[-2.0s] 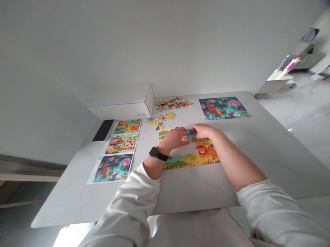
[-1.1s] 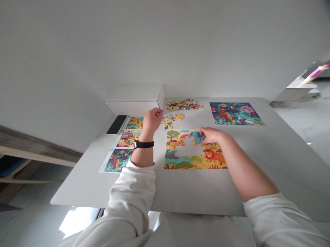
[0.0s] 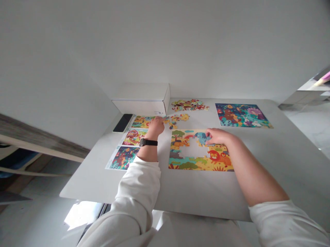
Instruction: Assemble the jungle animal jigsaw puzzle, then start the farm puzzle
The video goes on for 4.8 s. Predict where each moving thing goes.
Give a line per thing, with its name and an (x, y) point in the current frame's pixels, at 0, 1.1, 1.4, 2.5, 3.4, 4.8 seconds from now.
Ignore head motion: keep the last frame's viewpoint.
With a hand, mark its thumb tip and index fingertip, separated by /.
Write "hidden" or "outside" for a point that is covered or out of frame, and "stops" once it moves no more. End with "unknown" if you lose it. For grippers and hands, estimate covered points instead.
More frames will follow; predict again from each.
yellow and brown puzzle piece: (175, 118) (175, 118) (173, 119) (181, 117) (196, 120) (196, 122)
left hand: (161, 123)/(166, 120) (176, 125)/(178, 122) (168, 125)/(174, 121) (179, 118)/(176, 117) (194, 117)/(189, 116) (192, 121)/(188, 116)
right hand: (207, 144)/(206, 138) (207, 145)/(206, 138) (207, 144)/(206, 138) (205, 130)/(205, 128) (200, 120)/(203, 124) (198, 124)/(202, 124)

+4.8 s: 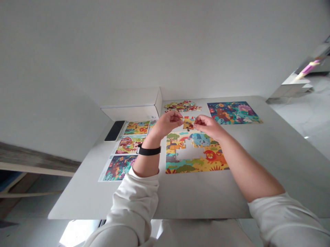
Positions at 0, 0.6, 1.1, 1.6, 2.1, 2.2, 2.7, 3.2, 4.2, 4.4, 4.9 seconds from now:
yellow and brown puzzle piece: (188, 124) (187, 124) (188, 131) (190, 143) stops
left hand: (185, 124)/(181, 119) (183, 123)/(180, 120) (181, 127)/(179, 124) (181, 140)/(178, 139) (182, 143)/(179, 139) (182, 143)/(179, 138) (185, 143)/(180, 138) (186, 143)/(180, 138) (164, 127)/(164, 126) (150, 124)/(149, 123) (150, 129)/(151, 126)
right hand: (191, 126)/(195, 126) (191, 126)/(194, 120) (192, 135)/(188, 130) (192, 146)/(186, 141) (192, 147)/(187, 144) (192, 147)/(187, 143) (193, 146)/(190, 140) (193, 145)/(191, 142) (193, 144)/(189, 140) (195, 139)/(190, 134) (196, 137)/(193, 132)

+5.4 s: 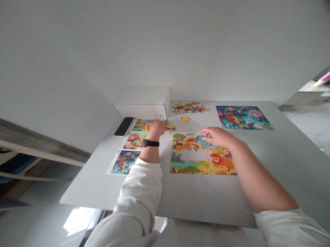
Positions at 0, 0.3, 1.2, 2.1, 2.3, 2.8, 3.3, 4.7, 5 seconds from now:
gray and teal puzzle piece: (167, 124) (168, 124) (170, 115) (200, 148) (198, 147) (198, 150) (194, 150) (185, 157) (185, 157)
left hand: (166, 127)/(166, 123) (167, 128)/(164, 124) (169, 116)/(165, 109) (194, 146)/(190, 139) (192, 145)/(188, 139) (191, 142)/(189, 141) (191, 143)/(187, 144) (183, 156)/(185, 150) (182, 155)/(184, 151)
right hand: (203, 138)/(199, 135) (202, 139)/(199, 136) (201, 139)/(198, 135) (199, 143)/(201, 144) (198, 146)/(198, 141) (198, 144)/(198, 145) (197, 148)/(197, 141) (192, 158)/(187, 156) (191, 158)/(187, 157)

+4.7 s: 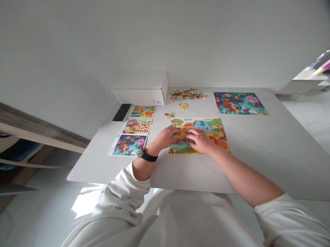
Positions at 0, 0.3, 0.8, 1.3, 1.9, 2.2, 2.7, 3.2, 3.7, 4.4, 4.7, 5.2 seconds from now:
yellow and dark blue puzzle piece: (170, 115) (170, 115) (170, 115) (170, 115) (169, 115) (168, 114) (193, 124) (194, 124) (192, 126) (194, 132) (192, 135) (192, 137)
left hand: (180, 139)/(182, 134) (179, 139)/(181, 135) (180, 140)/(181, 136) (175, 129)/(177, 128) (167, 117)/(165, 113) (166, 116)/(166, 113) (189, 122)/(187, 114) (192, 125)/(188, 124) (191, 125)/(187, 127) (191, 129)/(189, 131) (186, 130)/(186, 129) (187, 136)/(190, 134)
right hand: (188, 141)/(184, 140) (188, 141)/(184, 140) (187, 141)/(185, 142) (190, 135)/(186, 135) (208, 118)/(206, 118) (208, 118)/(206, 119) (201, 123)/(199, 120) (198, 124)/(198, 126) (199, 130)/(196, 120) (197, 136)/(191, 131) (197, 140)/(192, 136) (197, 141)/(193, 138)

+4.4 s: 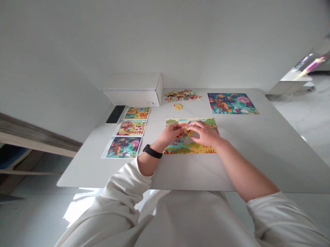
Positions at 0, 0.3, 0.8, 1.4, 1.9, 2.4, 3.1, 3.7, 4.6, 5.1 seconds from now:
yellow and dark blue puzzle piece: (188, 132) (186, 135) (187, 137) (186, 139) (187, 139) (186, 140) (186, 140) hidden hidden hidden
mostly yellow puzzle piece: (178, 106) (178, 106) (178, 106) (178, 106) (178, 106) (178, 106) (178, 106) (192, 118) (192, 124) (193, 126)
left hand: (185, 129)/(184, 131) (180, 130)/(181, 129) (182, 136)/(185, 134) (185, 140)/(186, 137) (185, 140)/(185, 137) (172, 110)/(172, 105) (178, 107)/(174, 104) (191, 121)/(184, 122) (190, 125)/(186, 127) (188, 126)/(187, 126)
right hand: (192, 136)/(185, 132) (192, 140)/(187, 136) (192, 141)/(188, 138) (191, 140)/(189, 139) (190, 138)/(189, 140) (185, 137)/(187, 138) (195, 123)/(196, 130) (193, 123)/(194, 123) (194, 121)/(196, 125) (197, 126)/(198, 126)

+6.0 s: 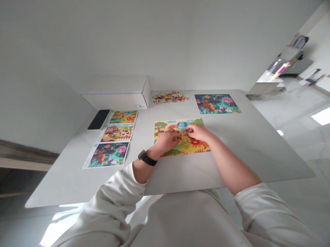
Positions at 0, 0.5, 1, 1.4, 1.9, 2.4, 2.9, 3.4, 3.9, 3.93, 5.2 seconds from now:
jungle animal jigsaw puzzle: (181, 137) (181, 137) (181, 137) (181, 137) (179, 138) (200, 139) (229, 134) (226, 128) (226, 125) stops
left hand: (178, 142)/(182, 139) (179, 142)/(182, 139) (179, 141)/(182, 141) (180, 144)/(182, 141) (158, 150)/(163, 137) (178, 153)/(183, 141) (211, 147)/(212, 136) (209, 141)/(210, 130) (211, 139)/(211, 128) (212, 139)/(212, 128) (174, 107)/(172, 102)
right hand: (187, 135)/(185, 132) (187, 135)/(184, 133) (190, 135)/(187, 134) (189, 136)/(185, 135) (191, 143)/(188, 136) (209, 144)/(209, 140) (232, 138)/(235, 134) (230, 133)/(232, 128) (230, 130)/(233, 125) (230, 130)/(233, 125) (126, 170)/(100, 176)

